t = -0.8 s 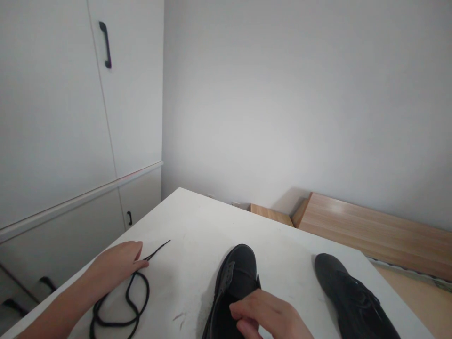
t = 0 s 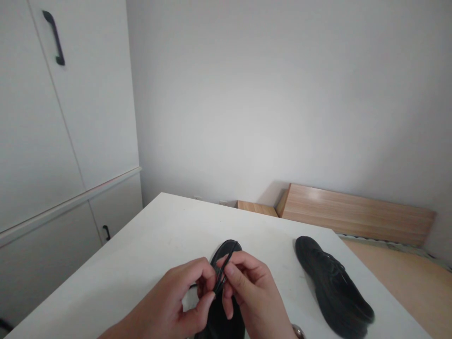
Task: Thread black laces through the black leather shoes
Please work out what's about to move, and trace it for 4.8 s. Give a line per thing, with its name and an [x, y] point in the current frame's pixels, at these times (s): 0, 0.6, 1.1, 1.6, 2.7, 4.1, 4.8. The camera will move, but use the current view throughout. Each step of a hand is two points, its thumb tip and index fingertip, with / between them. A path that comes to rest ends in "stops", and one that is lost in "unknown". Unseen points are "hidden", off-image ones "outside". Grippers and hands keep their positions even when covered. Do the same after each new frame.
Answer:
black shoelace: [215, 285] [240, 288] [236, 259] [236, 257] [234, 258] [235, 260] [238, 259]
left hand: [210, 293]/[208, 300] [160, 209]/[163, 208] [169, 211]/[168, 208] [208, 244]/[211, 247] [209, 259]/[214, 267] [230, 261]/[227, 269] [235, 248]/[236, 253]
right hand: [223, 267]/[216, 269] [345, 230]/[340, 231] [334, 252]/[329, 245] [264, 269]/[260, 272] [251, 269]/[248, 269] [243, 273]/[239, 271] [243, 251]/[239, 254]

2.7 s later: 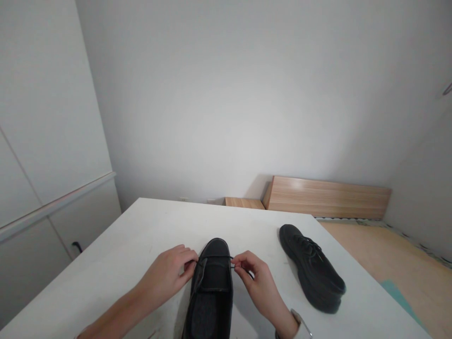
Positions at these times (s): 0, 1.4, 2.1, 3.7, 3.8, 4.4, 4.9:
black shoelace: [215, 257] [216, 259] [217, 257] [224, 242] [229, 240] [216, 232] [227, 230]
left hand: [191, 262]/[197, 269] [213, 261]/[211, 268] [216, 247]/[217, 251] unknown
right hand: [234, 264]/[231, 265] [225, 270]/[223, 269] [224, 249]/[219, 252] [246, 198]/[249, 190] [255, 188]/[260, 180] [248, 160]/[255, 149] [252, 165]/[250, 152]

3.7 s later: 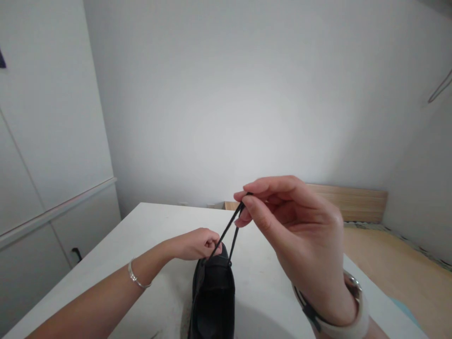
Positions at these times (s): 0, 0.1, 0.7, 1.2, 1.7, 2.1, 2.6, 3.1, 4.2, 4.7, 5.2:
black shoelace: [227, 234] [232, 231] [223, 222] [231, 221] [242, 226] [221, 260] [216, 261] [216, 264] [218, 266] [222, 264] [232, 246]
right hand: [245, 198]/[247, 191] [252, 190]/[256, 183] [246, 168]/[250, 161] [249, 171]/[247, 163] [268, 175]/[269, 169] [315, 209]/[315, 206] [300, 250]/[296, 245] [238, 269]/[232, 276] [241, 279]/[224, 276] [227, 263]/[221, 263] [255, 212]/[253, 214]

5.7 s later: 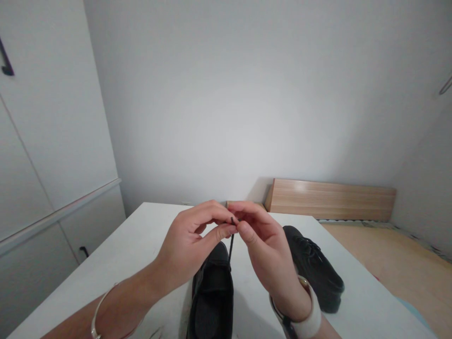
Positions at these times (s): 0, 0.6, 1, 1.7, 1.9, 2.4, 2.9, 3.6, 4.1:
black shoelace: [230, 247] [225, 244] [214, 264] [216, 266] [216, 266] [216, 267] [216, 268] [218, 258] [219, 259]
left hand: [237, 224]/[239, 229] [220, 219]/[224, 224] [156, 235]/[158, 246] [195, 273]/[199, 281] [196, 275]/[201, 283] [205, 280]/[208, 279] [194, 281]/[203, 288] [222, 241]/[224, 235] [224, 248]/[221, 248]
right hand: [236, 221]/[234, 207] [256, 214]/[251, 217] [294, 252]/[287, 243] [238, 273]/[233, 278] [238, 275]/[232, 281] [230, 277]/[224, 274] [238, 280]/[223, 282] [230, 234]/[226, 239] [225, 252]/[224, 247]

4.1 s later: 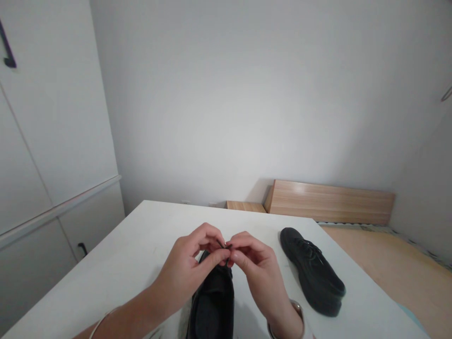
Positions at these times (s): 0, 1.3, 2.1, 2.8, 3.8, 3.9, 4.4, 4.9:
black shoelace: [224, 261] [220, 272] [218, 274] [225, 273] [221, 274] [222, 274] [221, 271] [222, 278]
left hand: [229, 250]/[226, 250] [199, 279]/[207, 286] [199, 293]/[216, 290] [218, 251]/[220, 263] [221, 285]/[221, 300] [224, 283]/[220, 299] [212, 274]/[224, 280] [201, 259]/[199, 269]
right hand: [230, 254]/[229, 249] [240, 282]/[234, 288] [236, 297]/[219, 290] [240, 255]/[236, 264] [217, 282]/[211, 293] [219, 282]/[212, 291] [227, 271]/[225, 273] [257, 277]/[257, 287]

